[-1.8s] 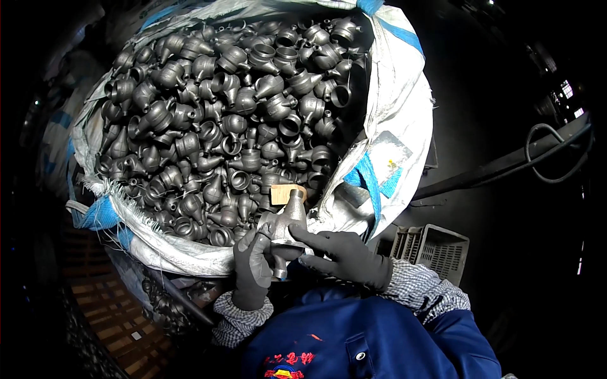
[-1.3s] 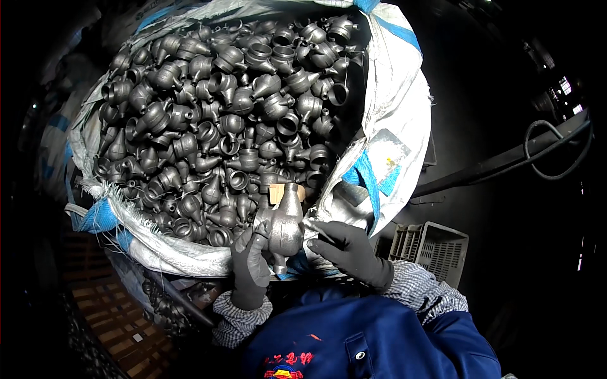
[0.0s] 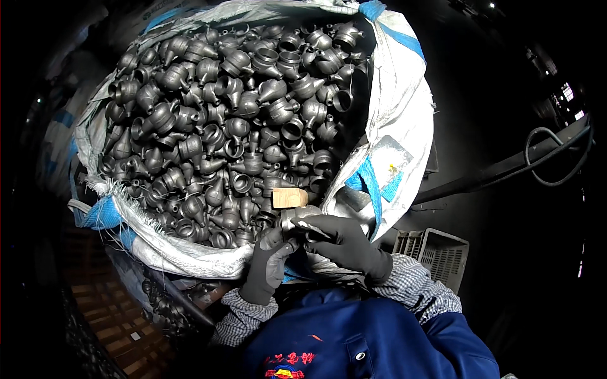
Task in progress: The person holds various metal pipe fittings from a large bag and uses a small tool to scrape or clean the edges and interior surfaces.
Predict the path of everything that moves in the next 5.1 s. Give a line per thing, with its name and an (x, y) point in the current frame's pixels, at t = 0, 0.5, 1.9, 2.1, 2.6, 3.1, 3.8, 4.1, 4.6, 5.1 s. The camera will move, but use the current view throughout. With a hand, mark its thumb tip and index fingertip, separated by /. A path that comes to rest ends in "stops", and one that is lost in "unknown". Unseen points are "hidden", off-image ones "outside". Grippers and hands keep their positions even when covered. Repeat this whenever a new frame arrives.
cast metal pipe fitting: (298, 224) (282, 224) (267, 246) (267, 246) (270, 243) (279, 242) (269, 237) (275, 233) (307, 219) (320, 206)
small metal scraper tool: (311, 228) (333, 212) (284, 248) (297, 248) (297, 221) (291, 227) (281, 237) (294, 227) (320, 174) (338, 159)
left hand: (294, 245)/(298, 233) (273, 248)/(273, 235) (245, 245)/(252, 243) (248, 248)/(254, 248) (255, 247)/(258, 246) (265, 248)/(267, 246) (247, 233)/(258, 236) (249, 230)/(260, 225) (290, 227)/(290, 217) (314, 210)/(311, 199)
right hand: (310, 249)/(300, 219) (321, 236)/(313, 222) (321, 255)/(291, 244) (319, 258)/(298, 246) (301, 251)/(298, 214) (284, 253)/(282, 210) (297, 247)/(278, 222) (308, 240)/(289, 215) (323, 202)/(312, 190) (332, 177)/(322, 176)

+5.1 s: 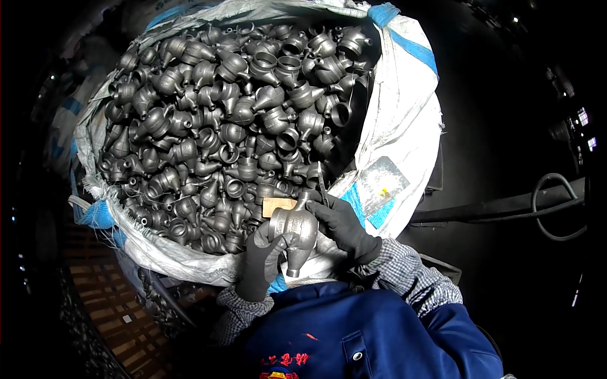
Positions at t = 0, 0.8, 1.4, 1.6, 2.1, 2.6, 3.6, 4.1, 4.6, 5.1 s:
cast metal pipe fitting: (296, 232) (291, 217) (292, 217) (290, 223) (240, 234) hidden hidden hidden hidden hidden
cast metal pipe fitting: hidden hidden hidden hidden hidden hidden hidden hidden (317, 160) (272, 215)
small metal scraper tool: (322, 185) (320, 200) (328, 207) (326, 206) (298, 202) (280, 234) (295, 240) (297, 230) (299, 219) (302, 207)
left hand: (288, 237)/(288, 224) (266, 214)/(280, 204) (255, 226)/(275, 209) (248, 232)/(272, 213) (203, 239)/(218, 222) (115, 285)/(115, 282) (247, 179)/(250, 176) (339, 154)/(333, 143) (318, 157)/(312, 147) (260, 222)/(262, 208)
right hand: (311, 205)/(304, 200) (319, 222)/(311, 203) (321, 241)/(309, 221) (320, 235)/(309, 213) (305, 232)/(300, 206) (290, 250)/(283, 236) (302, 257)/(292, 249) (339, 267)/(329, 252) (345, 265)/(336, 251) (296, 239)/(305, 206)

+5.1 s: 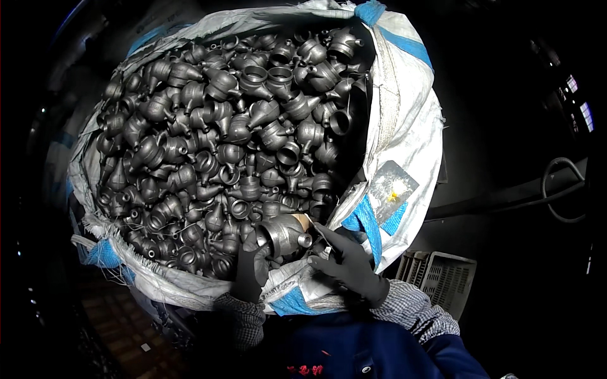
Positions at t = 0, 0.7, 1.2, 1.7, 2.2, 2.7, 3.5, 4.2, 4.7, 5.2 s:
cast metal pipe fitting: (283, 236) (275, 299) (266, 263) (267, 264) (276, 266) (283, 269) (270, 263) (263, 274) (261, 281) (260, 278)
small metal scraper tool: (314, 227) (291, 259) (312, 280) (311, 276) (332, 258) (330, 255) (312, 255) (281, 279) (292, 285) (283, 279)
left hand: (271, 245)/(271, 230) (259, 260)/(292, 257) (231, 254)/(262, 243) (233, 256)/(263, 243) (242, 265)/(254, 245) (245, 279)/(252, 257) (268, 290)/(258, 260) (266, 292)/(254, 263) (271, 301)/(243, 257) (268, 296)/(245, 258)
right hand: (312, 262)/(317, 226) (286, 289)/(277, 268) (303, 297)/(295, 287) (301, 297)/(292, 283) (318, 283)/(308, 267) (323, 278)/(311, 266) (322, 280)/(314, 254) (320, 297)/(292, 284) (318, 297)/(302, 283) (310, 302)/(296, 280)

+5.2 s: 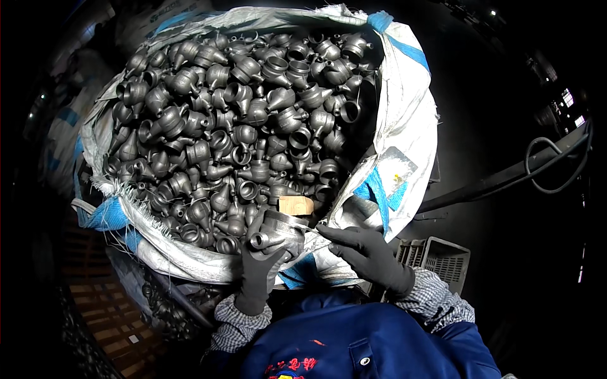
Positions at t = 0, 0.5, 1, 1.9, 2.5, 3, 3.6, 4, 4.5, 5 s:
cast metal pipe fitting: (282, 234) (283, 234) (283, 235) (279, 237) (281, 236) (282, 237) (299, 239) (296, 237) (295, 238) (291, 238)
small metal scraper tool: (308, 228) (307, 227) (310, 233) (302, 234) (302, 237) (307, 236) (328, 216) (331, 219) (329, 223) (349, 218)
left hand: (290, 250)/(266, 215) (290, 247)/(273, 222) (288, 246)/(274, 226) (291, 250)/(261, 213) (288, 250)/(268, 218) (291, 251)/(270, 217) (316, 260)/(285, 216) (305, 258)/(284, 219) (300, 255)/(286, 225) (276, 238)/(280, 225)
right hand: (333, 252)/(322, 228) (335, 254)/(318, 227) (327, 257)/(319, 232) (324, 257)/(313, 233) (333, 256)/(316, 233) (335, 255)/(320, 234) (314, 241)/(313, 234) (314, 242)/(307, 225) (319, 240)/(313, 214) (335, 242)/(329, 224)

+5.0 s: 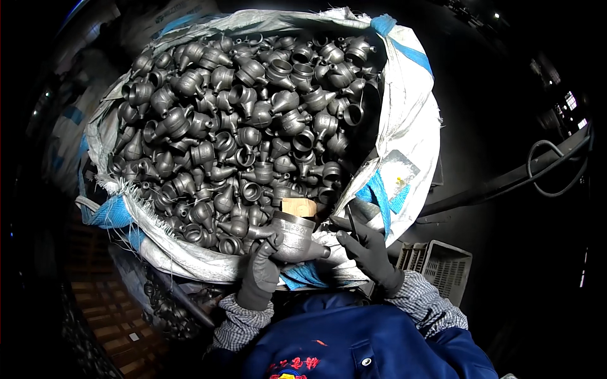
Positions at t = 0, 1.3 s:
cast metal pipe fitting: (293, 239) (215, 273)
small metal scraper tool: (351, 220) (307, 231)
left hand: (277, 239)/(282, 226) (176, 275)/(182, 260)
right hand: (336, 244)/(331, 226) (302, 249)/(293, 246)

